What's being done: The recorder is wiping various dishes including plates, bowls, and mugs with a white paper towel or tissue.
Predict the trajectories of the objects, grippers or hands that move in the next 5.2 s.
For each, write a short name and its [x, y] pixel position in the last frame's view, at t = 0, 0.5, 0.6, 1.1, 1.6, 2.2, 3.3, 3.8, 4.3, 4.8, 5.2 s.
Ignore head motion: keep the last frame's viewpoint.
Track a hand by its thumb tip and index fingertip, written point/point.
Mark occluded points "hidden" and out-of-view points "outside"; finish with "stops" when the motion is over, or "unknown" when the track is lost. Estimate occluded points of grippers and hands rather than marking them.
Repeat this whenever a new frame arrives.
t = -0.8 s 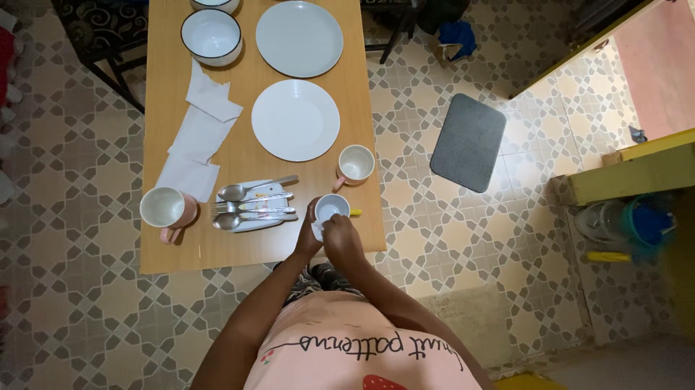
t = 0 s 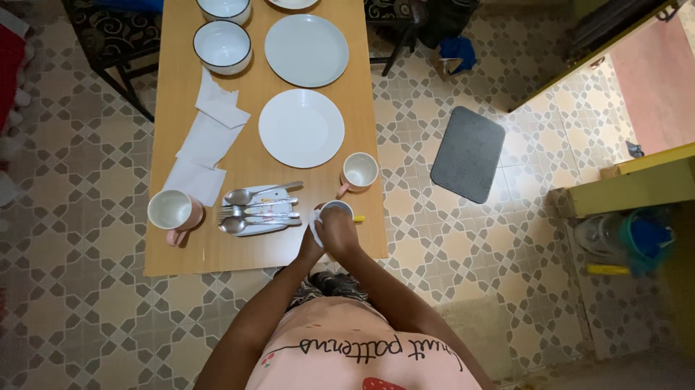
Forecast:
mug with yellow handle: [336, 213] [331, 218] [336, 213] [331, 221] [336, 219] [336, 217] [330, 218] [331, 219] [320, 215] [311, 204] [311, 204]
crumpled white tissue: [315, 222] [324, 207] [317, 221] [318, 214] [341, 202] [351, 213] [351, 232] [349, 225] [339, 235] [346, 215] [336, 194]
left hand: [327, 221]/[330, 212] [345, 236]/[328, 207] [340, 232]/[334, 219] [346, 236]/[329, 209] [348, 236]/[328, 203] [346, 235]/[326, 202] [341, 232]/[311, 199] [336, 234]/[314, 211] [324, 228]/[312, 216] [308, 232]/[301, 221] [305, 249]/[311, 251]
right hand: [316, 223]/[323, 220] [334, 200]/[336, 201] [323, 223]/[319, 217] [325, 213]/[326, 212] [349, 202]/[347, 199] [350, 221]/[358, 221] [363, 230]/[359, 222] [356, 222]/[357, 215] [345, 233]/[348, 223] [356, 218]/[354, 206] [342, 198]/[332, 188]

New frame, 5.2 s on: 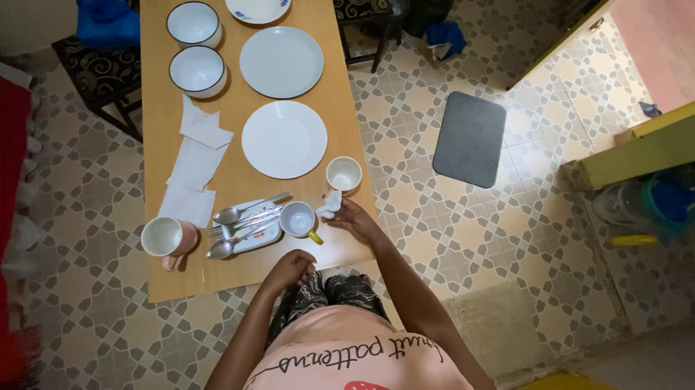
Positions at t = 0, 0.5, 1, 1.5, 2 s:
crumpled white tissue: [330, 204] [371, 227] [379, 226] [349, 223] [359, 207]
pink mug with white interior: [343, 175] [347, 195] [347, 200] [349, 208] [350, 209]
left hand: [306, 261]/[313, 262] [342, 242]/[339, 229] [355, 226]/[355, 224] [343, 229]/[345, 238] [341, 228]/[344, 240]
right hand: [336, 208]/[327, 198] [380, 228]/[366, 217] [388, 227]/[385, 223] [352, 228]/[348, 220] [367, 209]/[365, 203]

